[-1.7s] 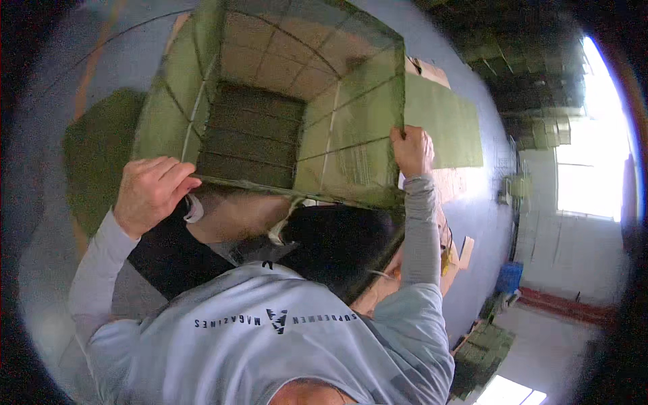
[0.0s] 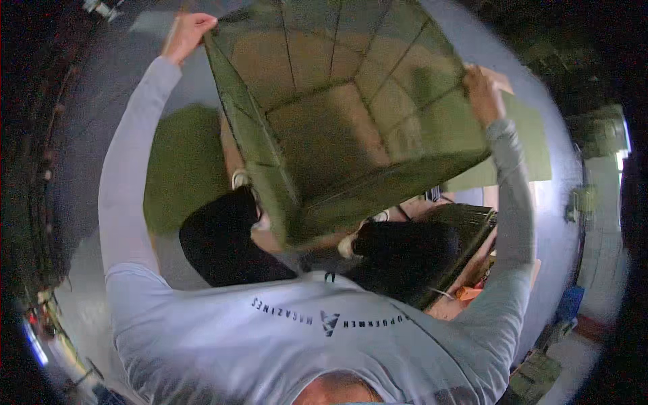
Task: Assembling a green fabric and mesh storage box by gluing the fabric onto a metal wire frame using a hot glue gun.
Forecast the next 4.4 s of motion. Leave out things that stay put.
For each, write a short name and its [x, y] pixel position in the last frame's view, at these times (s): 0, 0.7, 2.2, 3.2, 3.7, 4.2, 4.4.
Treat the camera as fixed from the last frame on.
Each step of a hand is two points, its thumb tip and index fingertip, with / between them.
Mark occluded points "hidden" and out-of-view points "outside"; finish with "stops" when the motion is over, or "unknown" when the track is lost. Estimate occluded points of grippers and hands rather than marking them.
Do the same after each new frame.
green fabric and mesh wire-frame box: [334, 122] [293, 137] [322, 170] [314, 192] [310, 204] [330, 178] [322, 157]
left hand: [217, 22]/[214, 22] [195, 64]/[183, 44] [415, 49]/[387, 29] [183, 108]/[174, 94] [175, 109]/[159, 118] [182, 155]/[175, 163] [186, 187]/[165, 167]
right hand: [470, 85]/[472, 76] [390, 15]/[389, 3] [436, 64]/[440, 57] [461, 51]/[461, 39] [459, 54]/[470, 63] [438, 6]/[447, 1] [397, 35]/[402, 18]

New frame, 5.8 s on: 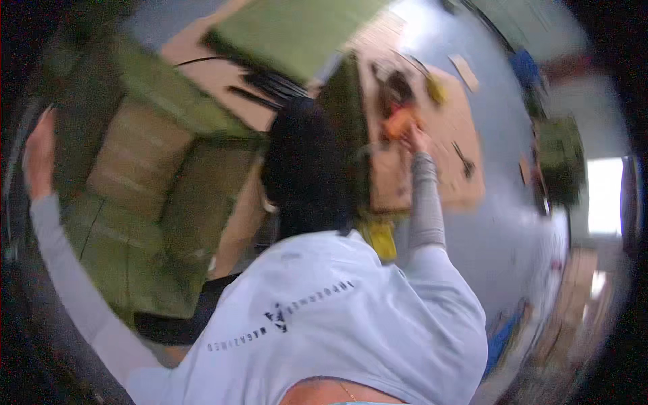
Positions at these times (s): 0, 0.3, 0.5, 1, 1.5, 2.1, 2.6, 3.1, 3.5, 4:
green fabric and mesh wire-frame box: [147, 177] [141, 179] [140, 167] [141, 169] [139, 182] [131, 190] [127, 191] [127, 192] [127, 192] [136, 182]
orange hot glue gun: [399, 113] [420, 123] [453, 137] [290, 31] [153, 128] [133, 137] [135, 133] [135, 135] [136, 133] [171, 119]
left hand: [60, 101]/[58, 93] [62, 110]/[63, 101] [55, 130]/[56, 123] [63, 117]/[60, 124] [51, 130]/[49, 122] [41, 134]/[44, 132] [51, 135]/[50, 129] [53, 137]/[50, 135] stops
right hand: [428, 125]/[425, 128] [443, 128]/[438, 132] [449, 129]/[440, 123] [290, 74]/[265, 61] [134, 132]/[124, 139] [118, 138]/[109, 151] [124, 138]/[114, 149] [125, 141]/[117, 152] [128, 135]/[119, 149] [154, 137]/[145, 140]

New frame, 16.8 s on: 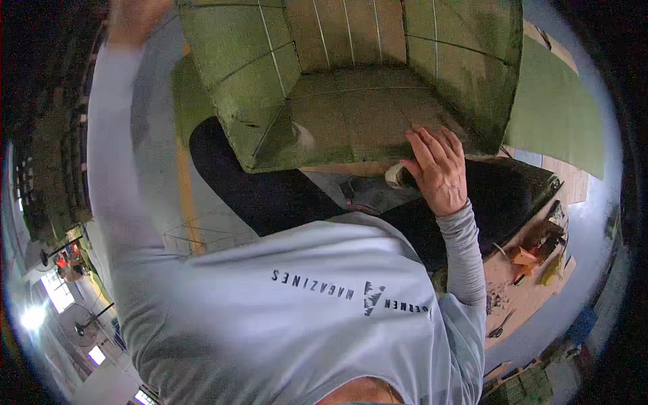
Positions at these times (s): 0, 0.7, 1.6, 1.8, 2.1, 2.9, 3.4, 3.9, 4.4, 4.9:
left hand: [163, 5]/outside [209, 119]/[220, 104] [172, 98]/[178, 73] [272, 173]/[269, 150] [235, 143]/[228, 132] [221, 124]/[214, 141] [221, 131]/[215, 149] [222, 137]/[217, 154] [228, 141]/[222, 156] [228, 143]/[221, 158]
right hand: [404, 161]/[411, 131] [410, 157]/[415, 130] [410, 148]/[415, 124] [407, 150]/[413, 121] [379, 157]/[380, 125] [377, 154]/[378, 128] [377, 164]/[377, 137] [366, 159]/[369, 136] [223, 112]/[221, 108] [228, 105]/[227, 103]

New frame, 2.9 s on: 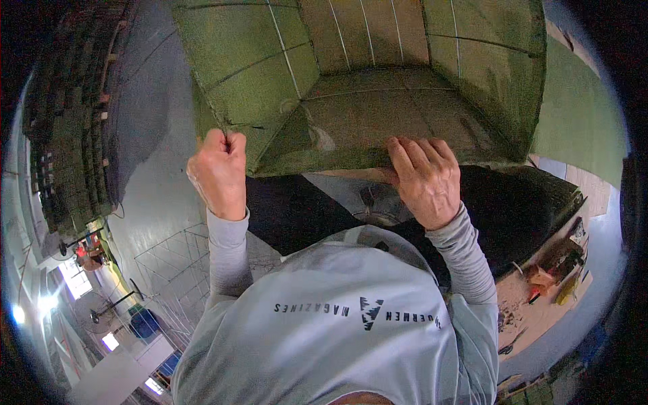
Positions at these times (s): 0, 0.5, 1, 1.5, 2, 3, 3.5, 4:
green fabric and mesh wire-frame box: [370, 66] [379, 71] [377, 72] [372, 72] [369, 76] [364, 83] [346, 87] [344, 89]
left hand: [231, 133]/[224, 150] [231, 140]/[225, 158] [232, 146]/[227, 164] [239, 150]/[233, 165] [239, 152]/[231, 167] [238, 151]/[233, 168] [245, 155]/[238, 169] [299, 205]/[300, 188]
right hand: [393, 167]/[395, 140] [393, 177]/[393, 149] [379, 175]/[383, 150] [233, 119]/[232, 115] [238, 112]/[238, 109] [365, 199]/[361, 173] [334, 205]/[330, 189] [341, 206]/[333, 189]

